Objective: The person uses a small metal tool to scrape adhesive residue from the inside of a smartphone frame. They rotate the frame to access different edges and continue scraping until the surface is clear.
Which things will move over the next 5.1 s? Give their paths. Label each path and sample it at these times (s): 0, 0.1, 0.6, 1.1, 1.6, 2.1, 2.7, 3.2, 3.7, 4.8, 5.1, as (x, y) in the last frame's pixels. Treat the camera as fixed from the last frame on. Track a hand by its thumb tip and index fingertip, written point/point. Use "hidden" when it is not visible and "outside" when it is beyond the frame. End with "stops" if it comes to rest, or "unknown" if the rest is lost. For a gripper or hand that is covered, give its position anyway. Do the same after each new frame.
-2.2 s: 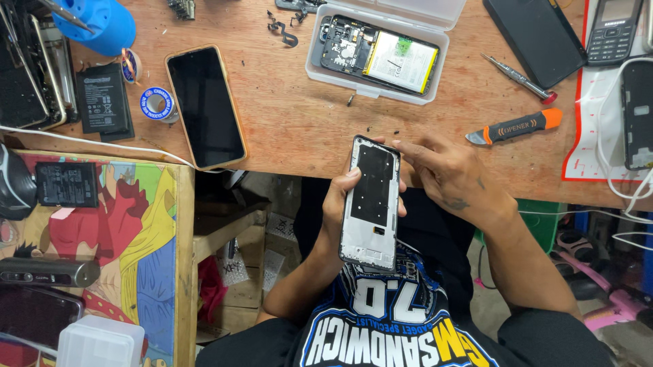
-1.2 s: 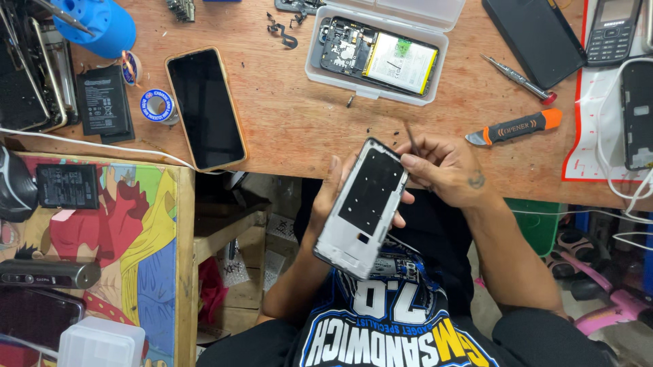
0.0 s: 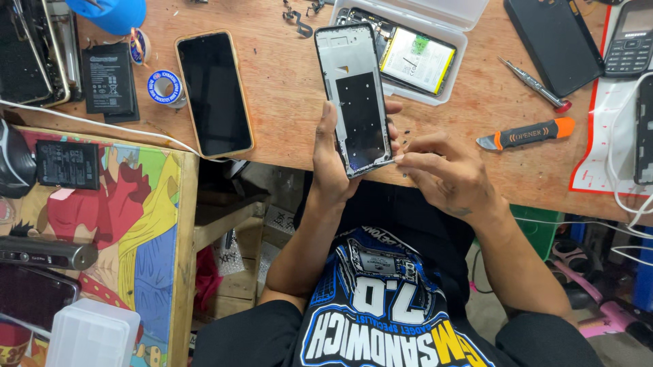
silver and black smartphone frame: (354, 101) (356, 100) (363, 97) (366, 97) (368, 96) (370, 98) (377, 101) (377, 102) (379, 102) (377, 109) (377, 109)
thin metal scraping tool: (396, 161) (397, 160) (398, 161) (397, 161) (406, 164) (411, 169) (405, 167) (421, 169) (430, 167) (431, 171) (410, 178)
left hand: (321, 105)/(379, 95) (323, 103)/(381, 91) (331, 98)/(389, 92) (335, 99)/(388, 89) (335, 99)/(391, 90) (339, 101)/(393, 92) (344, 103)/(398, 96) (343, 105)/(398, 95) (344, 106)/(403, 101) (341, 110)/(397, 98) (342, 108)/(394, 97)
right hand: (407, 166)/(401, 158) (406, 167)/(400, 157) (421, 166)/(403, 154) (414, 166)/(404, 156) (407, 170)/(408, 158) (407, 175)/(408, 163) (409, 172)/(413, 163) (410, 171)/(416, 165) (421, 169)/(427, 160) (433, 179)/(434, 167) (424, 185)/(417, 175)

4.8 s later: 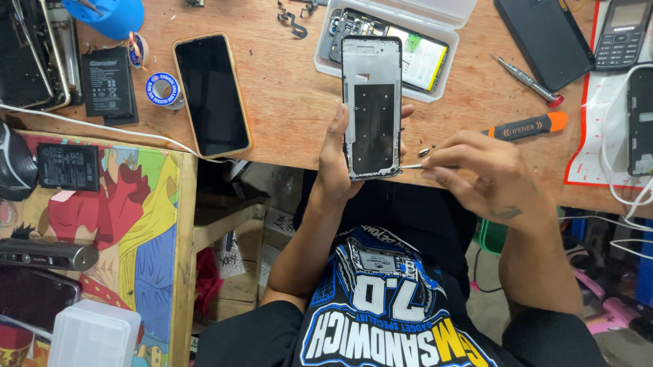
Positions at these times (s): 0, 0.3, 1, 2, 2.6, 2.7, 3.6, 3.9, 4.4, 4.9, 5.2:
silver and black smartphone frame: (372, 107) (372, 108) (377, 109) (374, 101) (374, 103) (375, 103) (375, 104) (376, 105) (386, 112) (392, 116) (394, 117)
thin metal scraping tool: (426, 167) (407, 175) (407, 178) (421, 173) (423, 176) (423, 176) (457, 168) (428, 161) (407, 176) (405, 182) (405, 182)
left hand: (336, 109)/(392, 97) (338, 107)/(389, 95) (341, 108)/(391, 98) (337, 103)/(393, 92) (336, 103)/(394, 94) (337, 104)/(393, 95) (341, 107)/(392, 96) (341, 108)/(392, 97) (352, 106)/(400, 106) (358, 107)/(408, 108) (362, 108)/(410, 113)
right hand: (429, 175)/(429, 163) (420, 182)/(413, 171) (420, 183)/(411, 171) (407, 180)/(411, 167) (407, 182)/(411, 170) (406, 181)/(413, 168) (438, 171)/(451, 159) (445, 164)/(431, 153) (426, 179)/(414, 171) (416, 189)/(413, 176) (416, 190)/(415, 177)

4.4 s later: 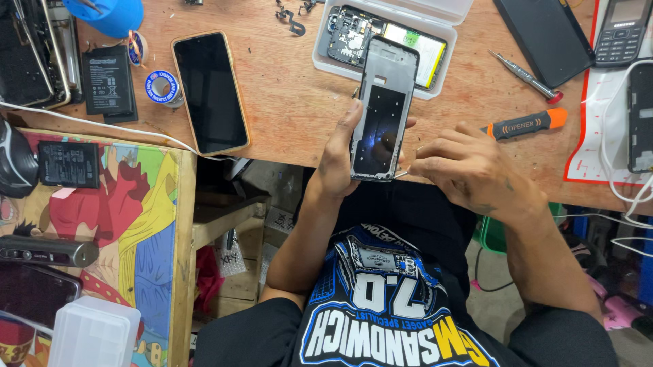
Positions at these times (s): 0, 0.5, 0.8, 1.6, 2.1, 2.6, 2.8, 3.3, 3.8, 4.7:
silver and black smartphone frame: (385, 109) (391, 114) (393, 115) (392, 113) (390, 113) (394, 113) (390, 111) (371, 106) (372, 105) (373, 112)
left hand: (351, 104)/(399, 104) (357, 105)/(407, 106) (361, 105)/(409, 110) (357, 105)/(409, 107) (357, 106)/(407, 107) (363, 105)/(413, 112) (353, 110)/(403, 107) (336, 107)/(390, 101) (335, 108)/(389, 100) (340, 107)/(392, 107)
right hand: (425, 177)/(412, 168) (415, 186)/(412, 174) (415, 188)/(414, 175) (411, 193)/(407, 179) (423, 182)/(422, 171) (421, 190)/(413, 179) (416, 191)/(408, 179) (406, 188)/(400, 176) (416, 178)/(417, 165) (420, 180)/(411, 168)

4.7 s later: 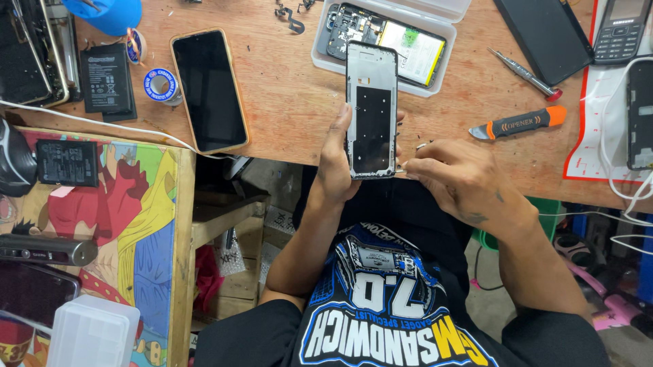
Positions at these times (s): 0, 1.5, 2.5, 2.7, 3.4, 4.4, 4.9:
silver and black smartphone frame: (372, 110) (356, 109) (356, 96) (356, 96) (365, 98) stops
thin metal scraping tool: (402, 169) (375, 178) (406, 168) (408, 168) (394, 171) (402, 176) (400, 179)
left hand: (339, 106)/(391, 105) (332, 120)/(382, 105) (328, 115)/(378, 87) (328, 115)/(378, 87) (340, 115)/(390, 97) (332, 114)/(383, 84) (335, 113)/(392, 95)
right hand: (419, 178)/(410, 166) (400, 185)/(384, 174) (394, 171)/(399, 164) (400, 170)/(407, 163) (399, 182)/(402, 169) (392, 179)/(399, 171) (392, 188)/(397, 172)

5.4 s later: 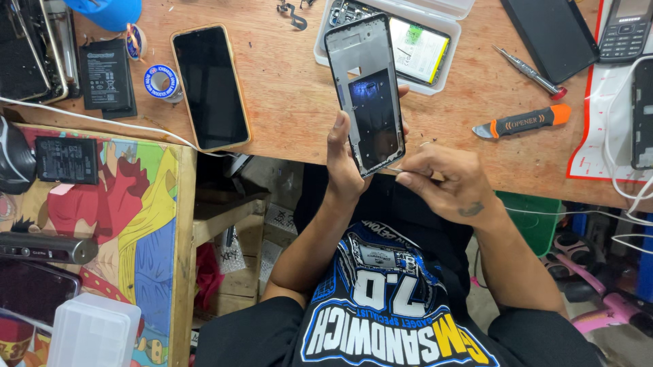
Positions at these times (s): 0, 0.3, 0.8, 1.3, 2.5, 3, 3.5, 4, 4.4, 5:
silver and black smartphone frame: (364, 95) (361, 95) (362, 97) (361, 96) (354, 98) (352, 96) (353, 91) (349, 94) (355, 98) (345, 97)
thin metal scraping tool: (408, 172) (395, 168) (386, 172) (389, 175) (391, 180) (396, 180) (411, 168) (432, 153) (384, 164) (384, 172)
left hand: (337, 115)/(391, 88) (333, 113)/(386, 90) (334, 114)/(390, 97) (336, 117)/(381, 84) (330, 118)/(376, 88) (329, 122)/(375, 86) (329, 116)/(373, 77) (326, 117)/(367, 78) (332, 109)/(375, 87) (326, 114)/(360, 83)
right hand: (397, 177)/(404, 169) (402, 172)/(404, 161) (402, 179)/(395, 167) (393, 187)/(396, 174) (394, 189)/(391, 178) (392, 187)/(393, 173) (398, 174)/(402, 161) (432, 158)/(433, 145) (397, 173)/(395, 160) (389, 186)/(392, 169)

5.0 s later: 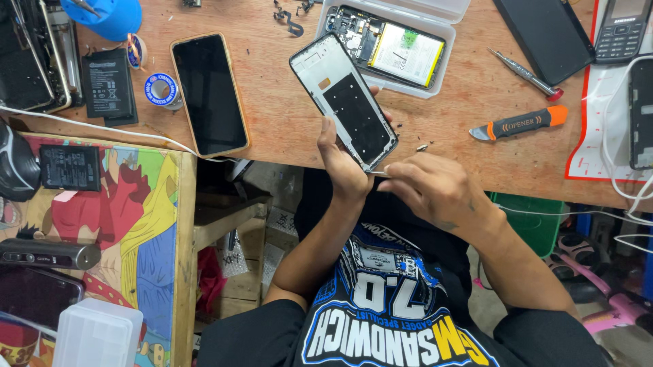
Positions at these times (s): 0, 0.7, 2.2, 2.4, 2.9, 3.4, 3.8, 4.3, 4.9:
silver and black smartphone frame: (343, 101) (343, 103) (341, 106) (336, 106) (322, 117) (325, 117) (324, 117) (321, 122) (336, 149)
thin metal scraping tool: (383, 174) (384, 169) (403, 175) (396, 170) (377, 183) (395, 188) (392, 181) (414, 176) (422, 166)
left hand: (324, 118)/(358, 87) (322, 121)/(356, 86) (322, 130)/(355, 87) (320, 135)/(352, 86) (313, 152)/(341, 98) (314, 154)/(350, 101) (313, 154)/(341, 97) (319, 158)/(334, 98) (361, 180)/(342, 105)
right hand: (387, 188)/(390, 171) (391, 183)/(391, 168) (390, 185)/(393, 164) (397, 177)/(397, 162) (382, 191)/(377, 179) (380, 193)/(383, 181) (388, 184)/(391, 175) (407, 175)/(407, 169) (434, 156)/(408, 156)

